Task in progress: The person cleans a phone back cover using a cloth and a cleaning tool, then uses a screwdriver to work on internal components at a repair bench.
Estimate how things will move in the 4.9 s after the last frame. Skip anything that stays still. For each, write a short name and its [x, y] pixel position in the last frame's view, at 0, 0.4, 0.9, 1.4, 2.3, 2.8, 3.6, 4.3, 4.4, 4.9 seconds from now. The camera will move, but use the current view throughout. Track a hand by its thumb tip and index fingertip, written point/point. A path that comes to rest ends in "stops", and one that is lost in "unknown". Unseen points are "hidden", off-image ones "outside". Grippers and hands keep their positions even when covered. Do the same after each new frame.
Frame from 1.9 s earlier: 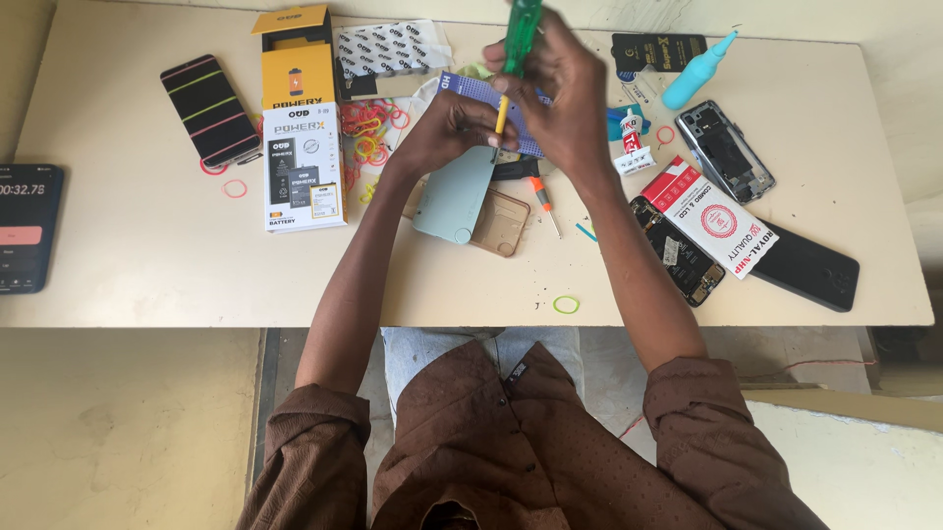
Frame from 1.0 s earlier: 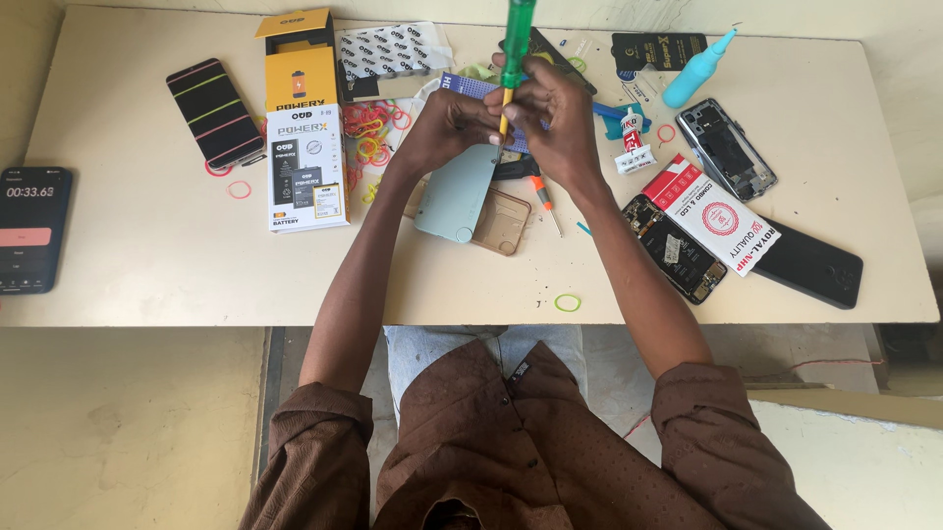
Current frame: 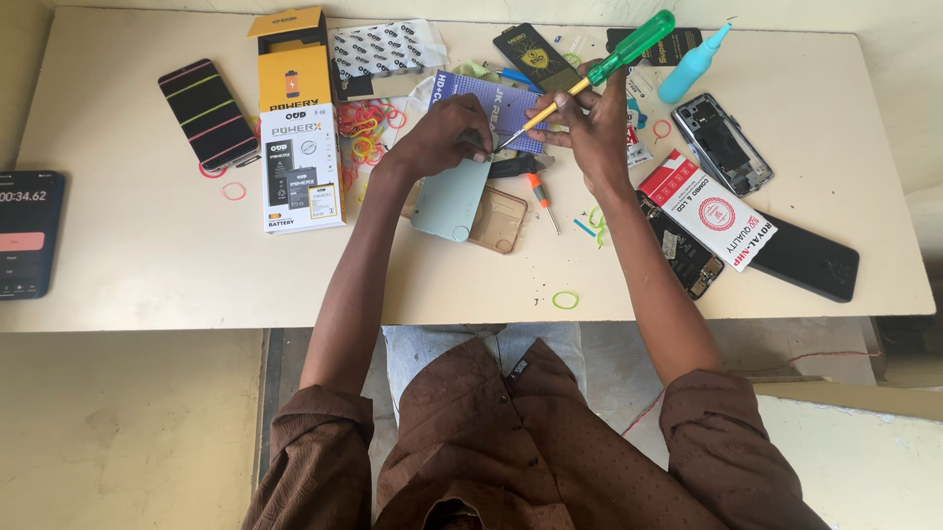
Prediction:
green and yellow screwdriver: [589, 79] [569, 73] [550, 73] [510, 89] [516, 78] [515, 77] [501, 87] [554, 61] [556, 63] [562, 69]
right hand: [562, 94]/[588, 55] [539, 90]/[567, 61] [521, 91]/[556, 65] [490, 110]/[513, 89] [504, 106]/[506, 63] [510, 108]/[501, 53] [488, 112]/[494, 75] [527, 76]/[539, 51] [531, 76]/[543, 53] [539, 80]/[552, 61]

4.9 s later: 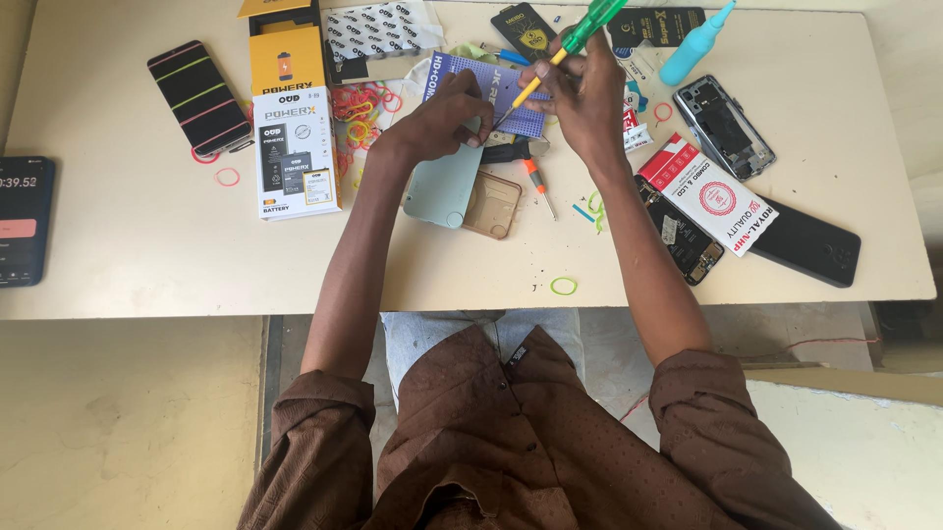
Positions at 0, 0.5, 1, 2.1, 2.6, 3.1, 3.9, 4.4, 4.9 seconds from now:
green and yellow screwdriver: [566, 50] [558, 55] [550, 55] [492, 66] [481, 69] [536, 48] [555, 47] stops
left hand: [468, 146]/[481, 137] [470, 144]/[483, 132] [472, 143]/[484, 133] [474, 145]/[493, 118] [478, 147]/[491, 133] [473, 146]/[484, 140] [472, 151]/[485, 145] [466, 140]/[479, 138] [473, 126]/[473, 126]
right hand: [541, 62]/[555, 42] [525, 70]/[547, 50] [516, 74]/[544, 46] [476, 89]/[480, 48] [480, 90]/[485, 64] [526, 63]/[539, 46] [542, 56]/[555, 40] stops

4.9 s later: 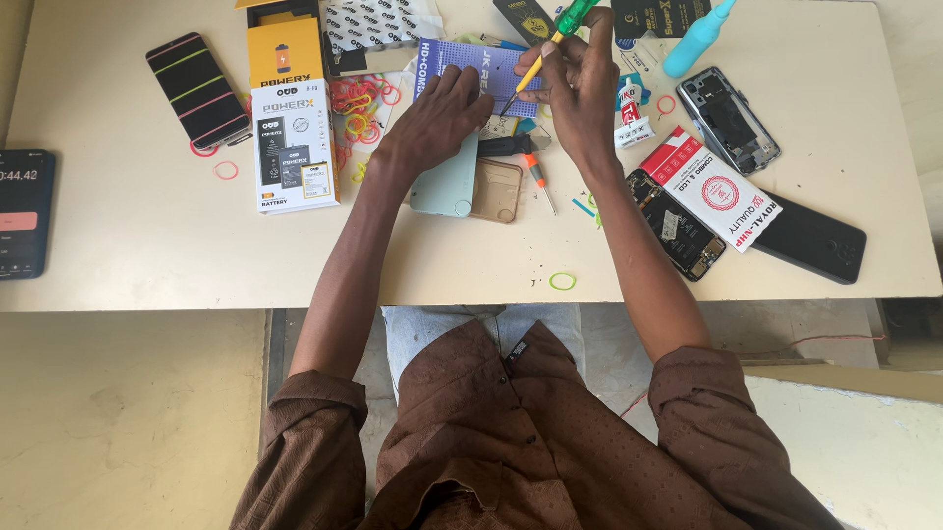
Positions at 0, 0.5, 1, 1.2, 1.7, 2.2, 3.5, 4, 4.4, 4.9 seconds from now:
green and yellow screwdriver: [561, 32] [548, 38] [523, 47] [512, 51] [507, 51] [493, 51] [494, 50] [490, 54] [480, 61] [485, 60]
right hand: [547, 42]/[564, 20] [537, 45]/[553, 21] [514, 58]/[532, 32] [509, 60]/[531, 44] [503, 62]/[520, 38] [497, 69]/[503, 22] [491, 67]/[527, 33] [489, 69]/[527, 35] [484, 73]/[515, 38] [493, 81]/[496, 31]

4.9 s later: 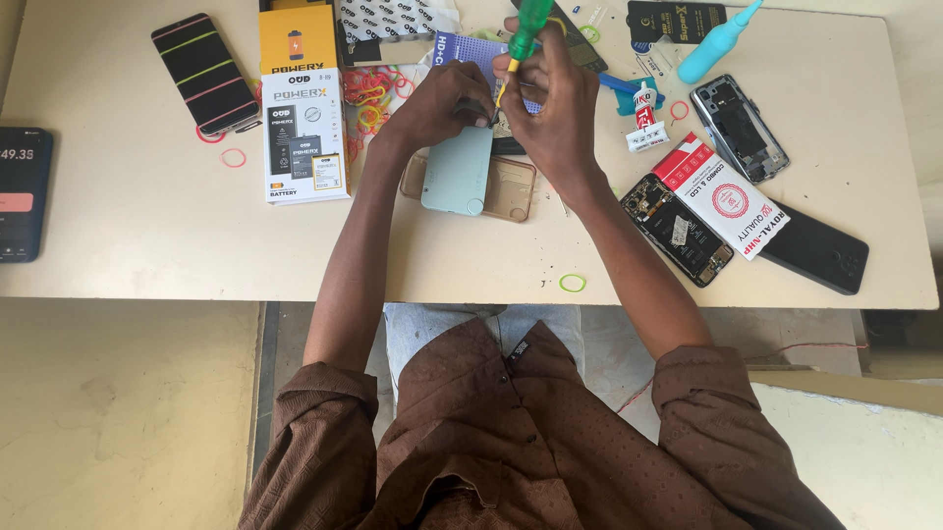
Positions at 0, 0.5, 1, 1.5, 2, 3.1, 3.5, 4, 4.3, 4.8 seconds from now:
green and yellow screwdriver: [519, 52] [527, 51] [570, 30] [598, 25] [572, 42] [535, 63] stops
light blue phone: [460, 152] [459, 152] [459, 153] [458, 152] [454, 155] [460, 124] [472, 112] [458, 126] [450, 135] [442, 133]
left hand: [482, 123]/[491, 114] [484, 128]/[492, 116] [485, 132]/[494, 123] [475, 120]/[490, 119] [490, 143]/[479, 126] [473, 77]/[449, 59] [480, 53]/[484, 65] [482, 44]/[498, 75] [474, 36]/[498, 78] [468, 33]/[488, 78]
right hand: [506, 76]/[512, 25] [502, 63]/[522, 3] [555, 42]/[565, 12] [568, 34]/outside [563, 62]/[560, 19] [491, 105]/[495, 97] [501, 84]/[502, 83] [495, 109]/[497, 104] [493, 124]/[495, 114] [489, 127]/[502, 123]

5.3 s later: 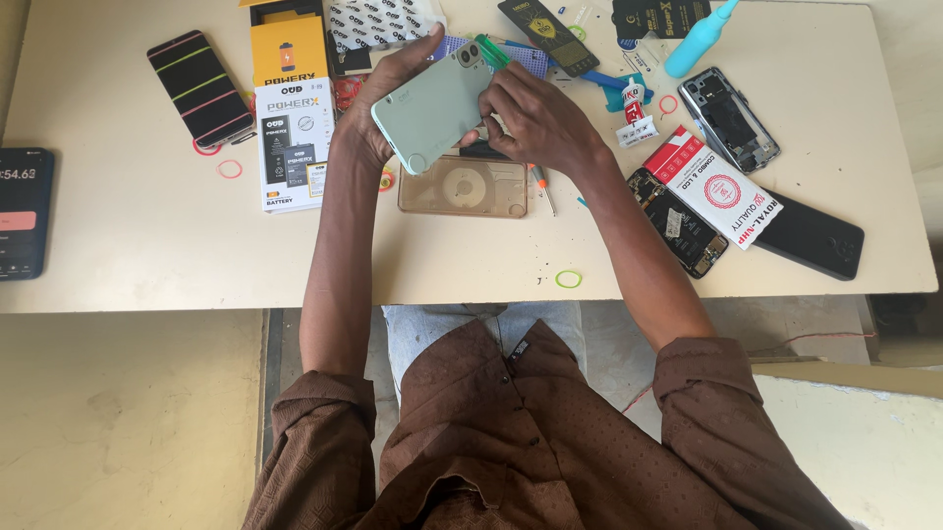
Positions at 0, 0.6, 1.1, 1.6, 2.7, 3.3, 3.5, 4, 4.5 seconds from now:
green and yellow screwdriver: [498, 60] [498, 60] [498, 60] [498, 60] [498, 60] [532, 63] [572, 27] [594, 30] [579, 46]
light blue phone: [435, 107] [448, 73] [444, 68] [452, 80] [397, 60] [450, 62] [452, 62] [446, 64] [443, 67]
left hand: [431, 24]/[480, 62] [379, 14]/[467, 25] [466, 117]/[457, 31] [471, 50]/[465, 65] [380, 35]/[417, 29] [450, 79]/[461, 34] [458, 91]/[461, 28] [461, 79]/[475, 45] [453, 71]/[471, 49]
right hand: [489, 120]/[494, 113] [497, 108]/[505, 101] [494, 127]/[500, 116] [474, 144]/[483, 130] [492, 140]/[485, 135] [538, 79]/[545, 79] [577, 26]/[574, 11] [546, 46]/[572, 23] [530, 57]/[557, 40]

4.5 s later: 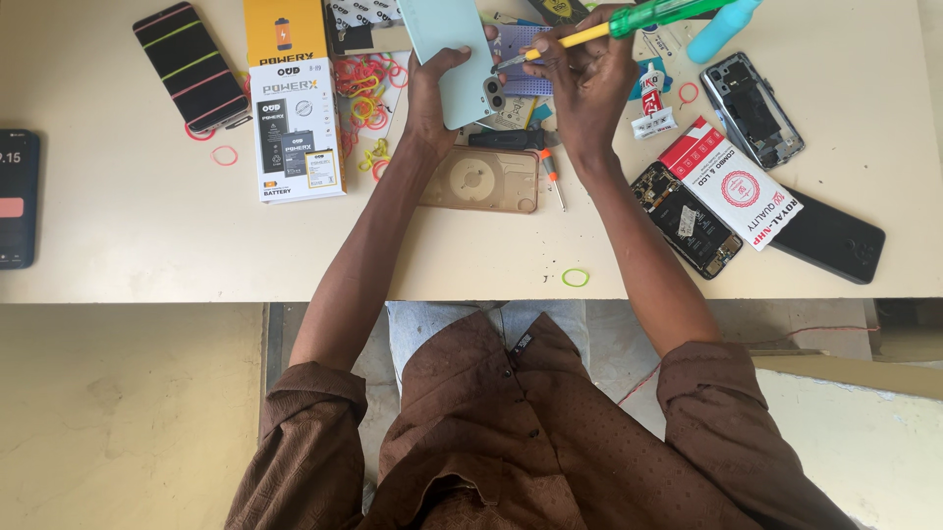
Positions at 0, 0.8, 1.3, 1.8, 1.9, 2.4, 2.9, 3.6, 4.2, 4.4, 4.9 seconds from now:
green and yellow screwdriver: [611, 28] [606, 45] [604, 63] [601, 67] [601, 69] [597, 72] [581, 77] [591, 68] [578, 71] [575, 75] [631, 34]
light blue phone: [452, 49] [446, 37] [438, 33] [435, 32] [436, 32] [439, 34] stops
left hand: [463, 53]/[482, 31] [477, 70]/[468, 19] [469, 67]/[463, 10] [487, 71]/[469, 13] [488, 70]/[470, 13] [487, 74]/[470, 12] [488, 78]/[470, 12] [484, 73]/[463, 9] [489, 78]/[470, 17] [482, 67]/[462, 14] [478, 58]/[468, 12]
right hand: [544, 39]/[574, 22] [524, 48]/[544, 47] [526, 58]/[543, 56] [532, 57]/[549, 54] [530, 61]/[547, 57] [527, 64]/[545, 57] [518, 60]/[511, 52] [530, 59]/[570, 42] [520, 69]/[517, 63] [522, 76]/[542, 41] [563, 38]/[595, 29]

